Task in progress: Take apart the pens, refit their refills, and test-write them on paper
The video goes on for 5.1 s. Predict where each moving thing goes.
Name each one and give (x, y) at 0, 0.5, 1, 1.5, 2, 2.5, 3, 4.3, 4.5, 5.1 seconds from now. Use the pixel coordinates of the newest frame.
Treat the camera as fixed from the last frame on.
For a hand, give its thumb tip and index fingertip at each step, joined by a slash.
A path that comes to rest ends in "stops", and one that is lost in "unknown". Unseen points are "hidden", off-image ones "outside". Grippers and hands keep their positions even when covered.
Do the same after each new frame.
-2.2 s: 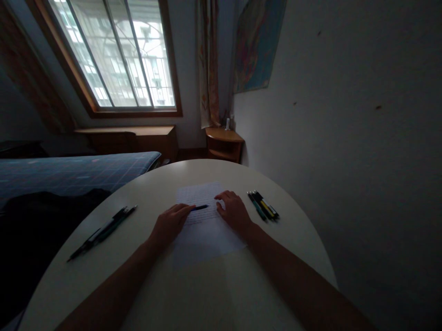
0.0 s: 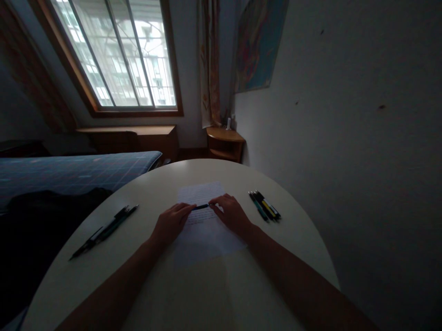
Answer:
right hand: (211, 207)/(209, 205) (211, 207)/(210, 206) (210, 208)/(209, 207) (211, 207)/(210, 208) (211, 210)/(211, 214) (211, 208)/(210, 203) (211, 206)/(211, 207) stops

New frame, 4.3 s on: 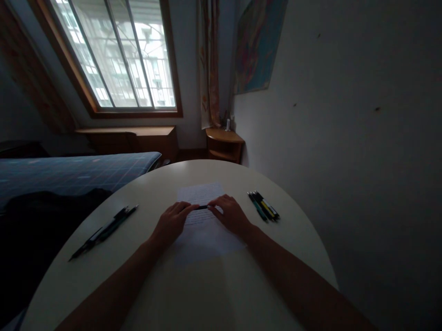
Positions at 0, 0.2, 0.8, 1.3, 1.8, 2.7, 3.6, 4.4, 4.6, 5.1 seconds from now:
blue pen with black grip: (195, 208) (195, 208) (196, 209) (197, 210) (203, 212) (210, 216) stops
left hand: (187, 213)/(198, 206) (187, 213)/(198, 207) (192, 214)/(197, 208) (191, 214)/(197, 209) (200, 221)/(206, 214) (209, 242)/(215, 228) (208, 242)/(216, 230) (210, 246)/(216, 231) (209, 243)/(215, 232) (209, 244)/(218, 229)
right hand: (209, 208)/(209, 207) (209, 208)/(209, 207) (209, 211)/(208, 209) (208, 210)/(208, 213) (215, 198)/(213, 201) (210, 206)/(208, 204) (209, 207)/(207, 205) (209, 208)/(207, 206) (209, 208)/(206, 206) (213, 208)/(205, 201)

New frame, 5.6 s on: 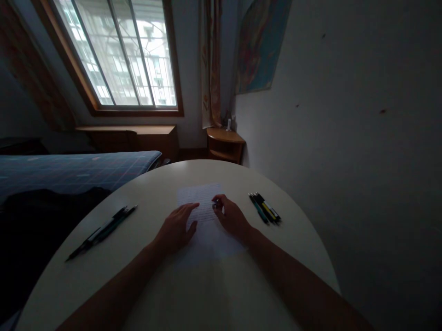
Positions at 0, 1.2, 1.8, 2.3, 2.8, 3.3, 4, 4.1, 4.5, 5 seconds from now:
left hand: (195, 221)/(199, 205) (202, 230)/(204, 210) (202, 230)/(204, 210) unknown
right hand: (214, 206)/(212, 202) (208, 218)/(209, 219) stops

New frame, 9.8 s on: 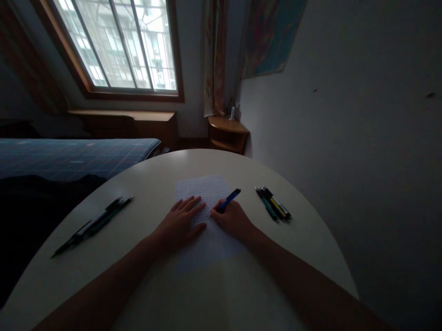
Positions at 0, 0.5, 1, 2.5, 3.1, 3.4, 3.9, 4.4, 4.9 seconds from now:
blue pen with black grip: (226, 203) (225, 203) (226, 203) (225, 203) (226, 203) (232, 202) (216, 211) stops
right hand: (214, 212)/(216, 216) (214, 213)/(215, 215) (213, 212)/(215, 216) (214, 213)/(215, 216) (214, 213)/(215, 216) (214, 201)/(215, 202) (215, 205)/(211, 192) stops

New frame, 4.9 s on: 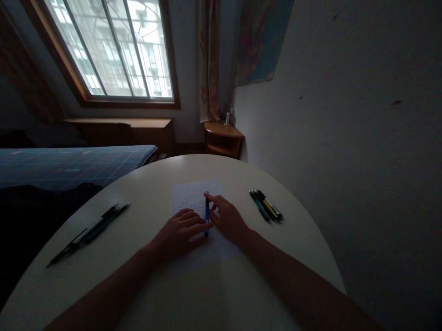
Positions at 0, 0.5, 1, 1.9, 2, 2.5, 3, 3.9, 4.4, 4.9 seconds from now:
blue pen with black grip: (207, 214) (207, 215) (207, 216) (206, 217) (206, 217) (205, 217) (206, 217) (208, 217) (238, 203) (254, 202)
right hand: (211, 211)/(203, 194) (212, 211)/(202, 195) (211, 210)/(201, 195) (211, 212)/(200, 197) (211, 212)/(200, 197) (211, 212)/(200, 197) (210, 212)/(201, 197) (207, 208)/(204, 197) (232, 196)/(233, 186) (249, 195)/(250, 194)

